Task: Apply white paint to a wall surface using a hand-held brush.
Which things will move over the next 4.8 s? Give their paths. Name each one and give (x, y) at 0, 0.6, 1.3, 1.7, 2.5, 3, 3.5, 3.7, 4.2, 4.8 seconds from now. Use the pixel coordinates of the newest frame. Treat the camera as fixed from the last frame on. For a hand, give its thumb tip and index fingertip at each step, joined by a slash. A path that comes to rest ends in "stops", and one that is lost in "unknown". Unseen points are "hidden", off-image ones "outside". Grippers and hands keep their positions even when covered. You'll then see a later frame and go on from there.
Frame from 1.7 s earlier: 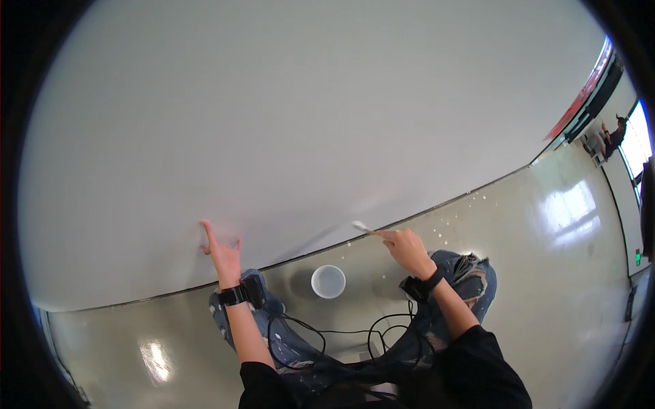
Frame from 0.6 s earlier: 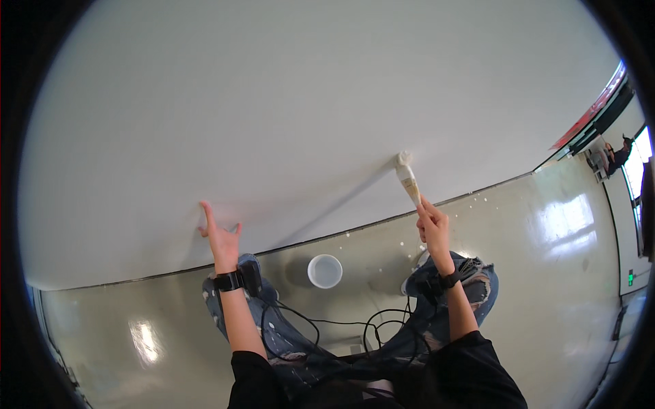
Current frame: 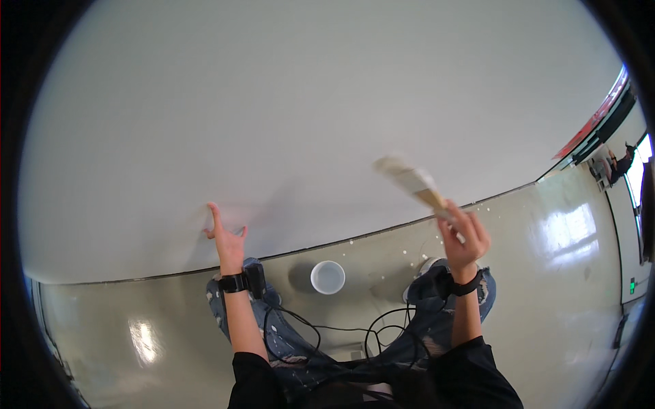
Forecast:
wooden-handled paintbrush: (422, 189) (410, 186) (429, 159) (419, 174) (375, 239) (446, 156) (415, 189) (407, 210) (418, 180) (422, 176)
right hand: (445, 214)/(451, 195) (424, 215)/(426, 192) (431, 192)/(428, 173) (423, 199)/(413, 191) (400, 239)/(400, 245) (455, 194)/(458, 169) (422, 220)/(422, 201) (415, 226)/(415, 215) (428, 218)/(432, 199) (426, 209)/(433, 189)

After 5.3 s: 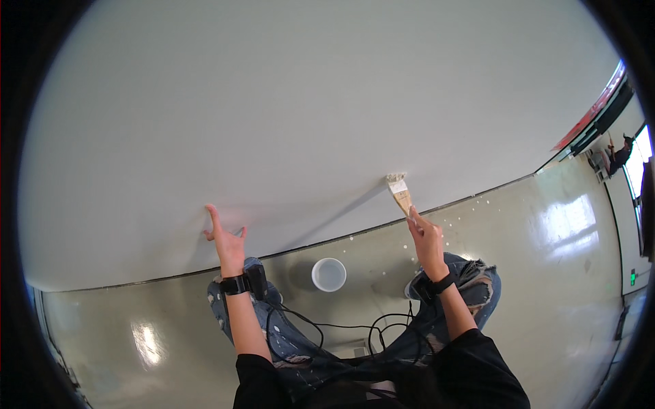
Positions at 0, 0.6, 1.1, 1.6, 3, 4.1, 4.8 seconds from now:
wooden-handled paintbrush: (402, 197) (462, 161) (443, 164) (429, 178) (443, 171) (443, 167) (414, 174)
right hand: (411, 222)/(413, 205) (452, 204)/(457, 184) (446, 206)/(454, 182) (438, 216)/(443, 192) (443, 199)/(451, 175) (449, 199)/(452, 181) (418, 214)/(419, 185)

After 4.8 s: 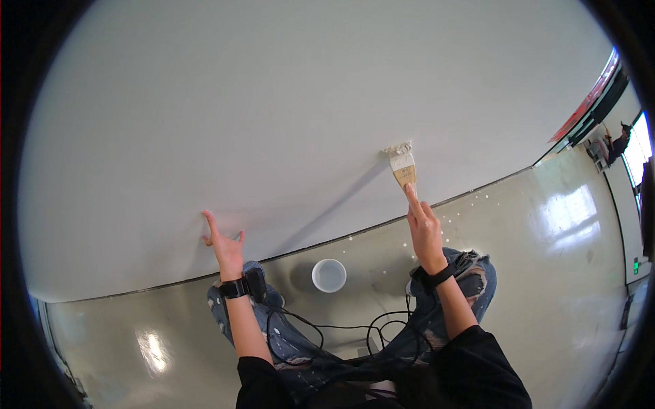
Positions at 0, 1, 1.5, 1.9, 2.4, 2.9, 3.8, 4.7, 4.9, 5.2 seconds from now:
wooden-handled paintbrush: (405, 174) (365, 203) (420, 172) (409, 187) (380, 234) (441, 172) (404, 186) (404, 181) (408, 167) (404, 169)
left hand: (206, 215)/(208, 220) (208, 215)/(203, 235) stops
right hand: (411, 213)/(411, 184) (389, 237)/(381, 211) (421, 203)/(429, 180) (413, 217)/(419, 196) (398, 238)/(405, 243) (436, 206)/(440, 203) (408, 217)/(413, 210) (410, 211)/(404, 210) (411, 197)/(402, 199) (407, 197)/(397, 205)

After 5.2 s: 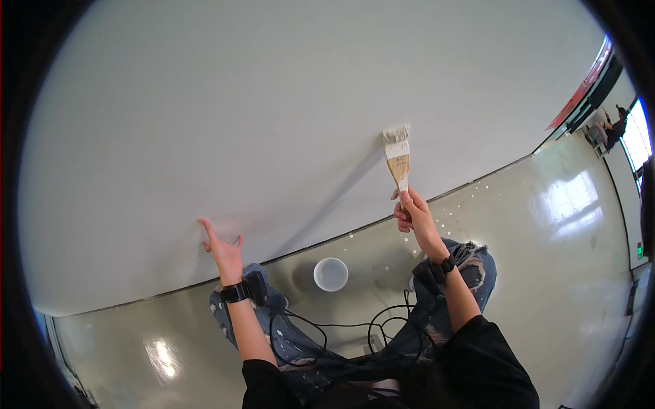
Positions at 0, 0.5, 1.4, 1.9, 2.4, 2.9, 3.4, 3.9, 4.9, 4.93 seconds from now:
wooden-handled paintbrush: (399, 164) (391, 183) (429, 172) (410, 162) (394, 169) (383, 198) (358, 217) (412, 155) (385, 208) (385, 214)
right hand: (404, 191)/(395, 200) (396, 207)/(391, 219) (431, 199)/(413, 204) (421, 180)/(410, 184) (405, 187)/(392, 202) (391, 212)/(388, 228) (377, 223)/(376, 246) (420, 179)/(414, 188) (392, 220)/(392, 234) (391, 225)/(391, 239)

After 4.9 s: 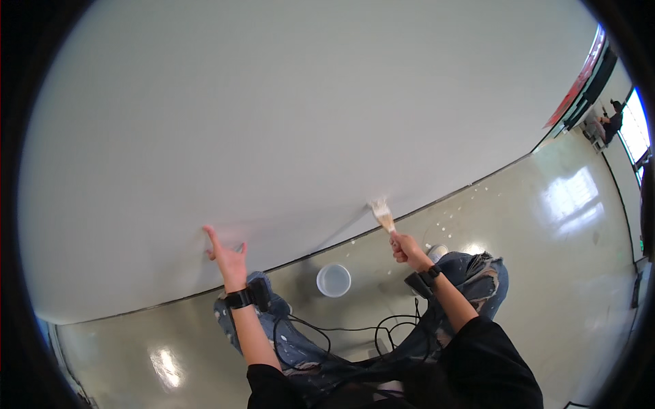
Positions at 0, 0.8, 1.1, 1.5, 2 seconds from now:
wooden-handled paintbrush: (386, 219) (395, 120) (388, 172) (374, 225) (369, 108)
right hand: (392, 230)/(393, 243) (404, 149)/(398, 176) (399, 193)/(397, 213) (395, 237)/(391, 252) (403, 161)/(398, 123)

